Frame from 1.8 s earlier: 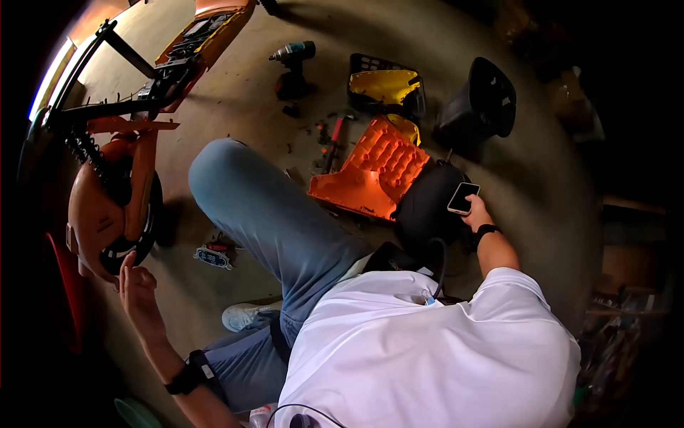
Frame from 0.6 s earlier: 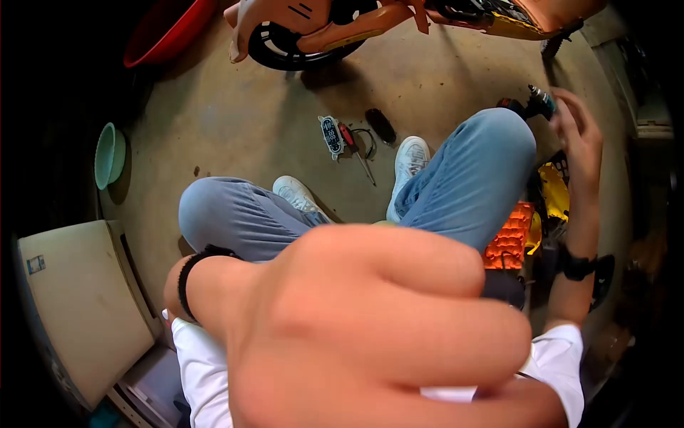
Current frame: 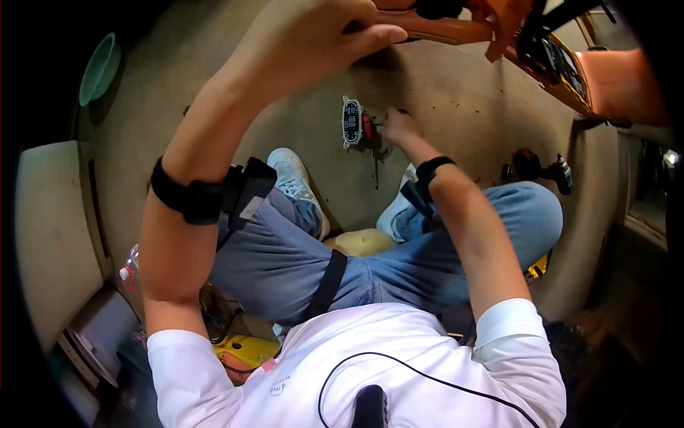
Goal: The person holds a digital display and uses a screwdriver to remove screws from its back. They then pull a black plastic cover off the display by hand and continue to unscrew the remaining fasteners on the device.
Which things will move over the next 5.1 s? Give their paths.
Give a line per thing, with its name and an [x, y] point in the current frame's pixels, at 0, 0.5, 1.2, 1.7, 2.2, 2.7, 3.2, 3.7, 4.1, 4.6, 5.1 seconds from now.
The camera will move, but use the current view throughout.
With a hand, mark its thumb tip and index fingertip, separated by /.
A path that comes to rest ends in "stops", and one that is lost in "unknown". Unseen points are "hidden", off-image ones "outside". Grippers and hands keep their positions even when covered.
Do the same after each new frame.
oval digital display with white housing: [351, 122] [351, 122] [352, 141] [362, 126] [394, 88] [424, 65] [421, 101] [324, 20] [329, 6] [330, 19] [328, 29]
red and black screwdriver: [371, 139] [370, 129] [377, 120] [382, 113] [435, 97] [521, 110] [507, 107] [485, 67] [504, 69] [522, 95] [517, 95]
left hand: [394, 37]/[340, 42] [372, 50]/[328, 47] [365, 59]/[330, 56] [368, 59]/[336, 59] [360, 55]/[354, 41] [455, 87]/[464, 47] [427, 80]/[444, 78] outside outside [343, 23]/[368, 6] [332, 15]/[363, 8]
right hand: [378, 127]/[388, 112] [369, 137]/[381, 123] [353, 120]/[367, 114] [368, 120]/[378, 115] [408, 88]/[419, 84] [460, 88]/[473, 70] [521, 77]/[475, 73] [522, 36]/[466, 29] [570, 50]/[542, 32] [592, 79]/[558, 49] [593, 86]/[560, 54]

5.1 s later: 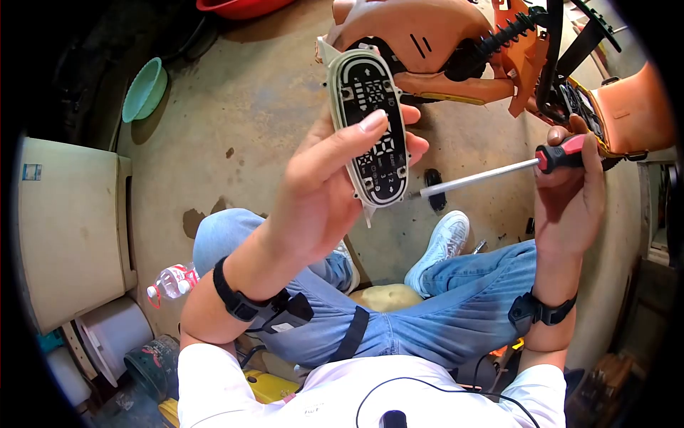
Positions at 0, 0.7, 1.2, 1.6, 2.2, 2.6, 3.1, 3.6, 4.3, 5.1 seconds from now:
oval digital display with white housing: [370, 126] [341, 110] [292, 86] [285, 84] [303, 94] [309, 97] [308, 100] [310, 103] [316, 105] [316, 107]
red and black screwdriver: [526, 164] [508, 142] [468, 137] [463, 137] [460, 142] [464, 144] [466, 141] [457, 138] [461, 140] [469, 137]
left hand: [372, 108]/[396, 94] [352, 89]/[356, 64] [319, 78]/[266, 24] [300, 71]/[263, 18] [316, 71]/[290, 33] [320, 75]/[301, 38] [317, 75]/[303, 44] [318, 78]/[306, 51] [327, 81]/[317, 52] [328, 80]/[319, 54]
right hand: [596, 139]/[566, 113] [575, 138]/[574, 122] [541, 135]/[522, 138] [540, 146]/[523, 135] [525, 154]/[533, 131] [526, 154]/[537, 128] [533, 149]/[538, 121] [514, 152]/[519, 122] [513, 142]/[519, 121] [523, 142]/[523, 120]

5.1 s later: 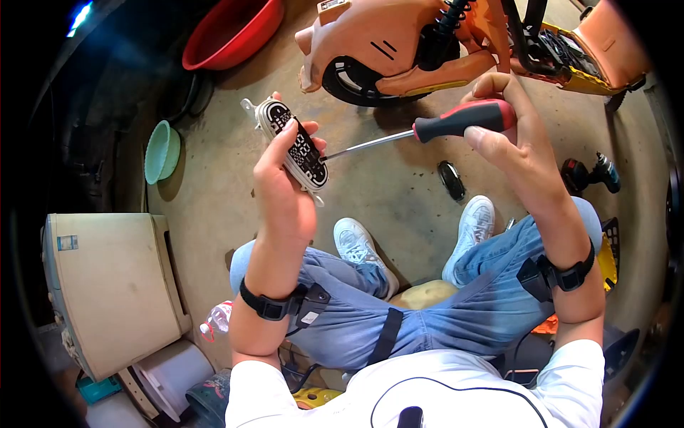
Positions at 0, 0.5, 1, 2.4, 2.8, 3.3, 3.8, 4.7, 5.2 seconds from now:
oval digital display with white housing: [292, 144] [298, 145] [298, 147] [297, 144] [296, 142] [296, 143] [294, 146] [272, 152] [278, 166]
red and black screwdriver: [417, 131] [421, 135] [432, 136] [423, 132] [422, 129] [417, 128] [415, 139] [415, 156] [431, 169]
left hand: [290, 121]/[282, 98] [293, 122]/[287, 99] [295, 123]/[295, 102] [295, 120]/[290, 100] [292, 120]/[287, 98] [291, 118]/[294, 103] [282, 124]/[279, 104] [253, 129]/[265, 122] [258, 141]/[272, 130]
right hand: [467, 117]/[472, 92] [473, 115]/[471, 90] [466, 116]/[473, 95] [475, 119]/[472, 95] [473, 112]/[473, 95] [476, 111]/[472, 85] [482, 132]/[466, 91] [435, 144]/[430, 140] [435, 157]/[435, 157]

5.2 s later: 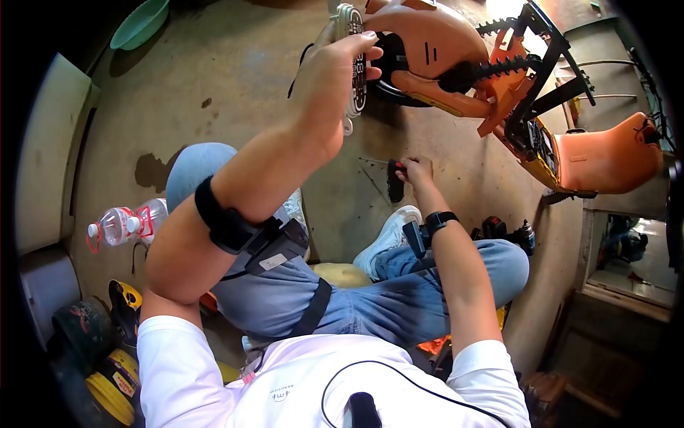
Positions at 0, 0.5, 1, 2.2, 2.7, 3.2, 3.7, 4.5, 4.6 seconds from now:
oval digital display with white housing: [354, 64] [355, 64] [356, 68] [362, 72] [363, 71] [363, 72] [371, 48] [405, 50] [410, 50]
red and black screwdriver: [392, 164] [390, 170] [391, 171] [392, 170] [391, 168] [391, 167] [474, 110] [490, 141] [490, 141]
left hand: [370, 32]/[373, 35] [371, 34]/[376, 40] [373, 40]/[375, 46] [379, 43]/[383, 51] [381, 44]/[384, 52] [382, 45]/[386, 51] [369, 8]/outside [409, 26]/[427, 36] [414, 25]/[432, 36]
right hand: [402, 155]/[401, 156] [400, 163]/[398, 163] [400, 164]/[398, 165] [401, 162]/[399, 163] [399, 161]/[399, 163] [400, 160]/[399, 163] [511, 118]/[510, 106] [551, 159]/[540, 141] [551, 159]/[540, 141]

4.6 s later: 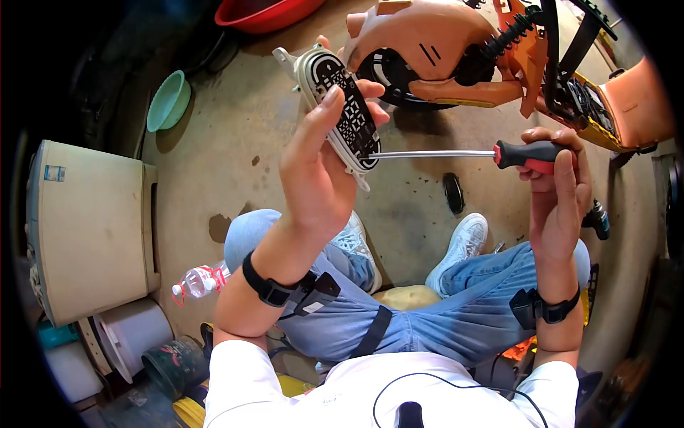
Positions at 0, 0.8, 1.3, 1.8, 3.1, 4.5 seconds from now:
oval digital display with white housing: [340, 110] [329, 98] [333, 106] [337, 114] [340, 122] [334, 117]
red and black screwdriver: [492, 154] [471, 158] [466, 156] stops
left hand: [325, 86]/[361, 76] [321, 80]/[305, 45] [326, 80]/[319, 60] [340, 91]/[358, 96] [341, 92]/[348, 89] [346, 95]/[351, 94]
right hand: [571, 152]/[554, 130] [538, 147]/[522, 143] [524, 165]/[538, 129] [520, 163]/[519, 134] [516, 161]/[514, 130] [529, 165]/[526, 118]

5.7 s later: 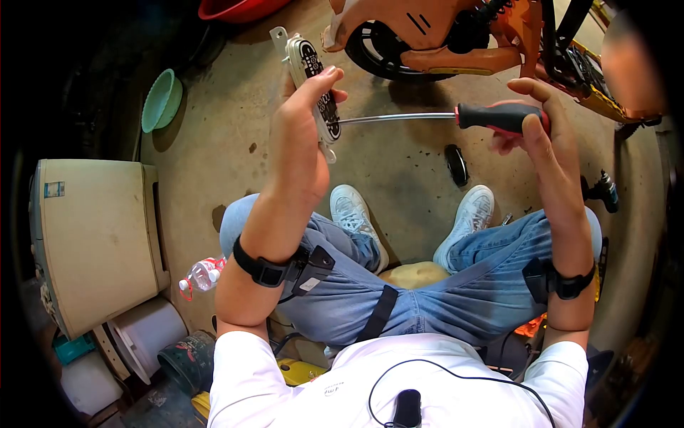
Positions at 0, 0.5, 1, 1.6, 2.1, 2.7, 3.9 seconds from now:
oval digital display with white housing: [315, 90] [304, 86] [307, 108] [324, 131] [327, 132] [302, 100] [324, 66]
red and black screwdriver: [453, 116] [469, 110] [438, 128] [444, 156] [445, 160] [492, 78] [489, 72]
left hand: [326, 70]/[327, 64] [312, 65]/[315, 61] [290, 68]/[298, 67] [311, 71]/[321, 64] [314, 71]/[322, 56] [290, 75]/[332, 64] [347, 61]/[329, 27]
right hand: [522, 116]/[512, 86] [545, 127]/[527, 90] [452, 123]/[452, 114] [454, 148]/[453, 151] [453, 150]/[453, 154] [552, 76]/[538, 68] [568, 70]/[543, 70]

